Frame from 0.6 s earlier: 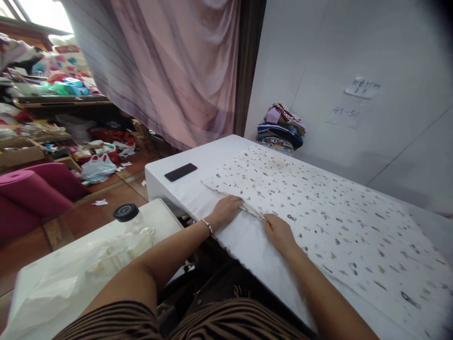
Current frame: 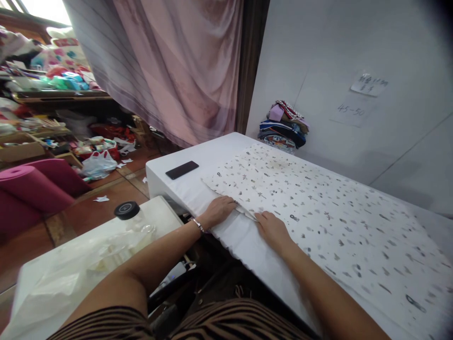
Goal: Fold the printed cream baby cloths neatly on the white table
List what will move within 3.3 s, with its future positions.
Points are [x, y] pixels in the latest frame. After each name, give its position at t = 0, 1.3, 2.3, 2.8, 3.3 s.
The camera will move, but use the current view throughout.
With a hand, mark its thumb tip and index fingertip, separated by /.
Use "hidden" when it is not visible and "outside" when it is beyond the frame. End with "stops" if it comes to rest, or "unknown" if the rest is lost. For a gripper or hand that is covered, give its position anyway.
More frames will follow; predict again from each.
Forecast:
printed cream baby cloth: [290, 188] [276, 186] [267, 182] stops
left hand: [233, 208]/[236, 209] [230, 206]/[232, 208] [206, 191]/[211, 191] [204, 181]/[205, 187] [203, 177]/[203, 181]
right hand: [258, 222]/[254, 217] [238, 214]/[236, 209] [236, 209]/[231, 201] [219, 199]/[218, 197] [219, 196]/[218, 198]

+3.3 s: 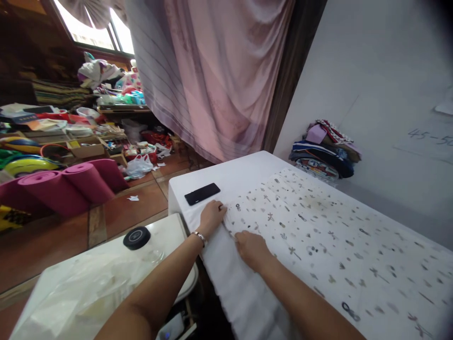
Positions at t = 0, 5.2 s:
printed cream baby cloth: [308, 230] [316, 242]
right hand: [239, 239]/[238, 241] [347, 254]/[352, 244]

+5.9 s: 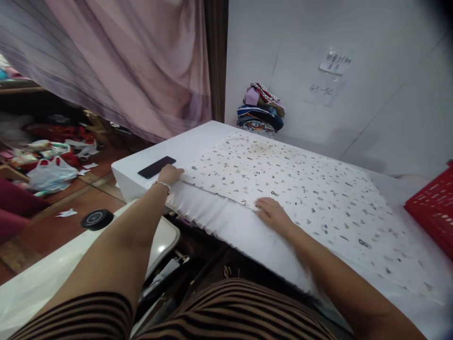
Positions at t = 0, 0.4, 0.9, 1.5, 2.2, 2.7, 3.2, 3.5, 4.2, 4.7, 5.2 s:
printed cream baby cloth: [273, 174] [270, 173] [270, 173] [271, 172] [272, 170] [272, 167] [268, 169] [263, 167] [250, 168] [255, 170] [255, 169]
left hand: [183, 171]/[177, 171] [224, 197]/[225, 195] [224, 190]/[223, 192] [223, 194]/[222, 196] [221, 191]/[222, 193] [221, 194]/[220, 197] [220, 200]/[222, 200] [219, 200]/[221, 202] [220, 199]/[222, 201] [218, 197]/[218, 200] [204, 193]/[206, 190]
right hand: [257, 210]/[254, 203] [257, 207]/[254, 210] [257, 208]/[253, 211] [258, 211]/[256, 213] [265, 205]/[257, 204] [263, 211]/[257, 213] [251, 203]/[244, 202] [240, 190]/[239, 183] [227, 189]/[224, 185] [224, 197]/[222, 200] [225, 190]/[223, 193]

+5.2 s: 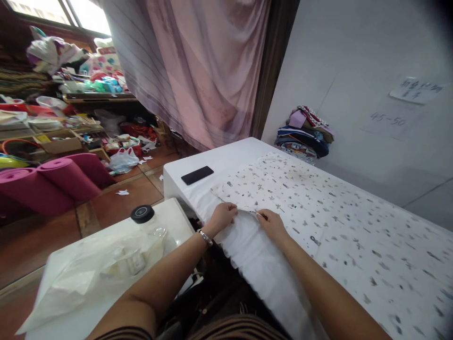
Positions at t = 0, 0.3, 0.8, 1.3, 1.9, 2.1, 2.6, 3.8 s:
left hand: [235, 211]/[237, 209] [236, 210]/[239, 207] [235, 209]/[237, 210] [232, 208]/[239, 200] [231, 203]/[236, 202] [231, 206]/[235, 207] [231, 207]/[236, 208] [205, 188]/[209, 188]
right hand: [258, 215]/[255, 217] [259, 216]/[254, 215] [259, 216]/[254, 214] [258, 216]/[253, 215] [255, 220]/[251, 220] [254, 225]/[250, 226] [245, 220]/[241, 218] [240, 216]/[236, 216]

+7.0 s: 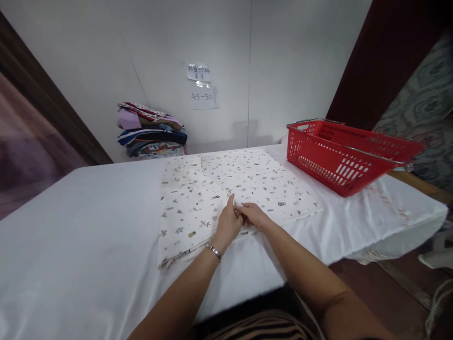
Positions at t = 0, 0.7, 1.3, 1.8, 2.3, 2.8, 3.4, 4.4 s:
printed cream baby cloth: [216, 194] [217, 194] [218, 195] [214, 194] [216, 189] [244, 185] [243, 185] [248, 189]
left hand: [239, 215]/[233, 194] [239, 211]/[239, 210] [239, 212]/[242, 213] [225, 229]/[229, 216] [189, 240]/[195, 228] [223, 235]/[228, 227] [219, 238]/[225, 235] [218, 242]/[214, 241]
right hand: [234, 207]/[238, 213] [242, 206]/[239, 211] [240, 211]/[238, 213] [238, 211]/[238, 214] [250, 184]/[246, 182] [316, 195]/[314, 191] [319, 206]/[316, 203] [321, 207]/[321, 206]

